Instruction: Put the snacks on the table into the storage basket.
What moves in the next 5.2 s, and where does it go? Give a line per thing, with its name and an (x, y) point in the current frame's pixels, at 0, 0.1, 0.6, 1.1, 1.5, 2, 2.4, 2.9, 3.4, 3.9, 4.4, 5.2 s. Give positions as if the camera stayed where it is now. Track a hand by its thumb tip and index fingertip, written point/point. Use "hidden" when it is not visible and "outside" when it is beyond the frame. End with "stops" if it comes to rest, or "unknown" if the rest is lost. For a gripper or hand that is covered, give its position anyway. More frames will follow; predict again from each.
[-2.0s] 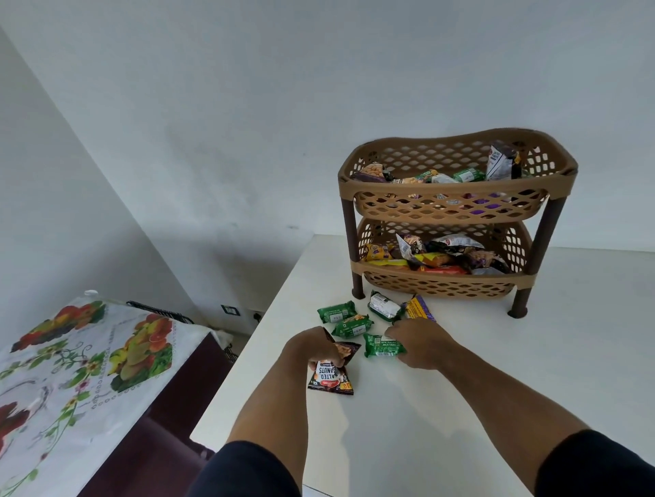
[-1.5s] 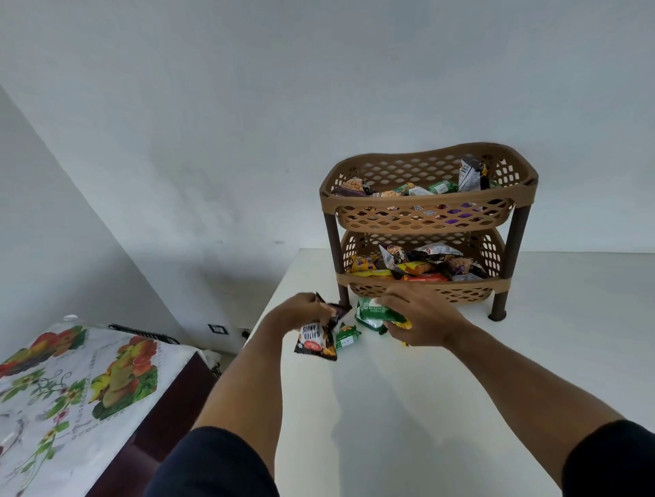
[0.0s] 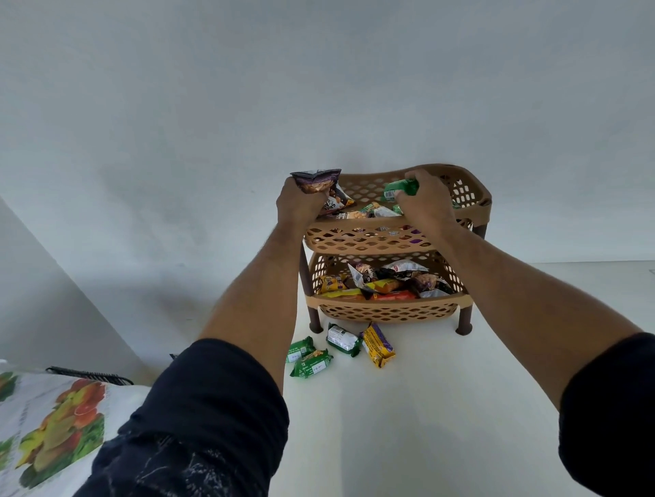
dark salted peanuts packet: (318, 187) (321, 188) (327, 209) stops
green snack packet: (399, 189) (403, 190) (396, 201) stops
green snack packet: (312, 364) (312, 364) (312, 364) (312, 364) (316, 359) (340, 309) (356, 277) (357, 295) hidden hidden hidden hidden
green snack packet: (300, 349) (300, 349) (300, 349) (300, 349) (300, 349) (300, 349) (300, 349) (300, 349) (300, 349) (296, 356) (293, 368) (341, 430)
green and white snack packet: (344, 339) (344, 339) (344, 339) (344, 339) (344, 339) (344, 339) (344, 339) (344, 339) (344, 339) (337, 338) (332, 363) (369, 427)
left hand: (327, 190)/(304, 181) (328, 192)/(306, 183) (316, 203)/(316, 195) (325, 326)/(318, 324) (313, 371)/(311, 355) (346, 321)/(338, 300) (348, 291)/(350, 270) (343, 291)/(345, 278) (328, 332)/(320, 310) (303, 372)/(308, 347) (314, 384)/(310, 362) (352, 437)/(328, 405)
right hand: (398, 191)/(407, 174) (397, 191)/(407, 172) (387, 195)/(387, 179) (365, 293)/(359, 290) (375, 314)/(365, 289) (384, 310)/(370, 292) (390, 323)/(380, 303) (393, 323)/(386, 306) (384, 327)/(379, 314) (342, 351)/(345, 325) (329, 380)/(346, 362) (368, 449)/(390, 434)

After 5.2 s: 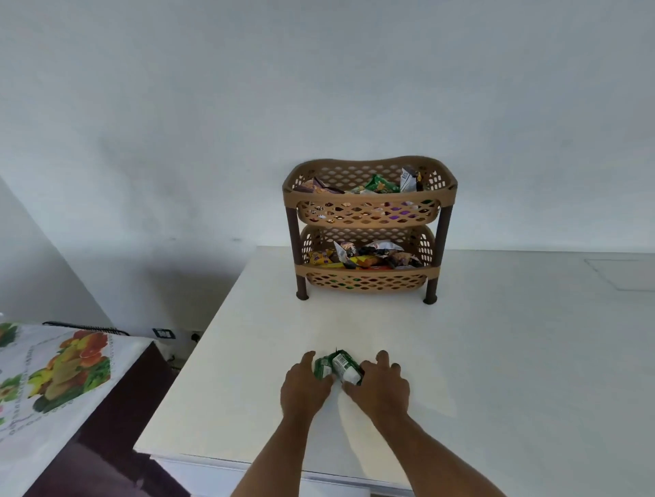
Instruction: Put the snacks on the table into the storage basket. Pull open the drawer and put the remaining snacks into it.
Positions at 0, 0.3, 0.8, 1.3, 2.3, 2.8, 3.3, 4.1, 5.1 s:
white drawer: (271, 480) (271, 480) (271, 480) (271, 480) (271, 480) (271, 480) (266, 490) outside outside
left hand: (332, 373)/(312, 351) (332, 389)/(316, 369) (320, 419)/(315, 386) (290, 419)/(295, 401) (234, 489)/(247, 477) (233, 489)/(243, 462) (239, 468)/(244, 465) (231, 471)/(234, 477) outside
right hand: (345, 382)/(363, 373) (354, 390)/(359, 360) (368, 393)/(374, 361) (364, 380)/(369, 359) outside (334, 489)/(330, 480) (334, 489)/(329, 483) (341, 492)/outside outside

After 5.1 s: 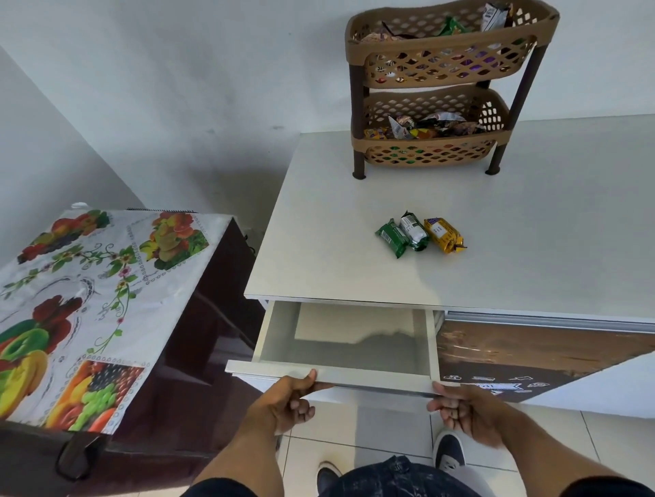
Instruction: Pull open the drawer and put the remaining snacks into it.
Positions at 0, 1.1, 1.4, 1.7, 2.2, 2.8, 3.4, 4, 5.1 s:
green snack packet: (393, 238) (393, 238) (396, 233) (395, 232) (390, 255) (365, 277) (308, 321) (313, 349) (334, 354)
green and white snack packet: (413, 231) (413, 231) (413, 231) (413, 229) (410, 236) (386, 261) (330, 316) (323, 343) (342, 333)
yellow and purple snack packet: (444, 235) (444, 235) (439, 232) (438, 230) (432, 237) (408, 256) (356, 309) (359, 342) (362, 317)
left hand: (319, 377)/(328, 394) (384, 254)/(372, 264) (413, 238)/(399, 228) (413, 233)/(401, 218) (416, 231)/(394, 232) (380, 257)/(371, 252) (329, 308)/(321, 298) (328, 340)/(321, 328) (337, 339)/(334, 335)
right hand: (433, 394)/(432, 406) (427, 286)/(436, 288) (434, 232)/(443, 217) (414, 233)/(431, 211) (407, 249)/(411, 229) (382, 267)/(385, 244) (336, 319)/(326, 295) (353, 361)/(336, 315) (367, 350)/(369, 338)

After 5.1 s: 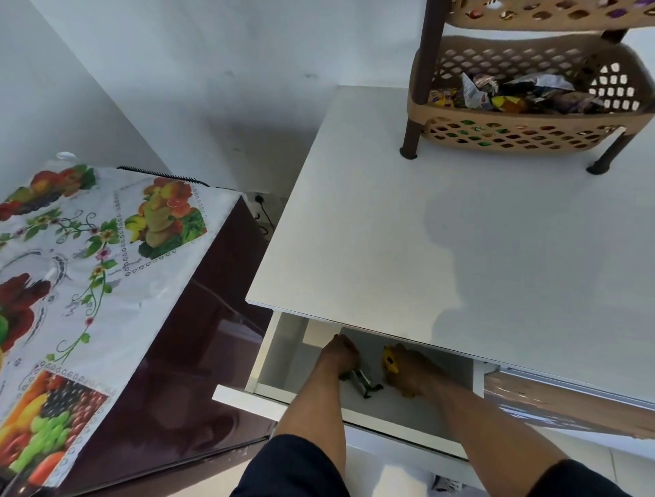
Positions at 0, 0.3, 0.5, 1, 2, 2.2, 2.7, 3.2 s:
green snack packet: (347, 373) (339, 376) (340, 373) (341, 369) (346, 358) hidden hidden hidden
yellow and purple snack packet: (395, 369) (392, 374) (393, 398) outside outside hidden hidden hidden
white drawer: (356, 433) (356, 433) (356, 433) (356, 433) (366, 394) (373, 371) (381, 358) (378, 353)
left hand: (353, 359)/(350, 350) (343, 364)/(340, 353) (345, 366)/(341, 352) (351, 377)/(349, 375) (347, 382)/(331, 337) (356, 360)/(344, 316) (357, 329)/(363, 293) (352, 330)/(366, 288)
right hand: (388, 379)/(391, 361) (387, 377)/(396, 358) (395, 383)/(401, 358) (390, 405)/(384, 387) (394, 406)/(399, 340) (403, 381)/(430, 317) (425, 372)/(449, 322) (428, 366)/(445, 321)

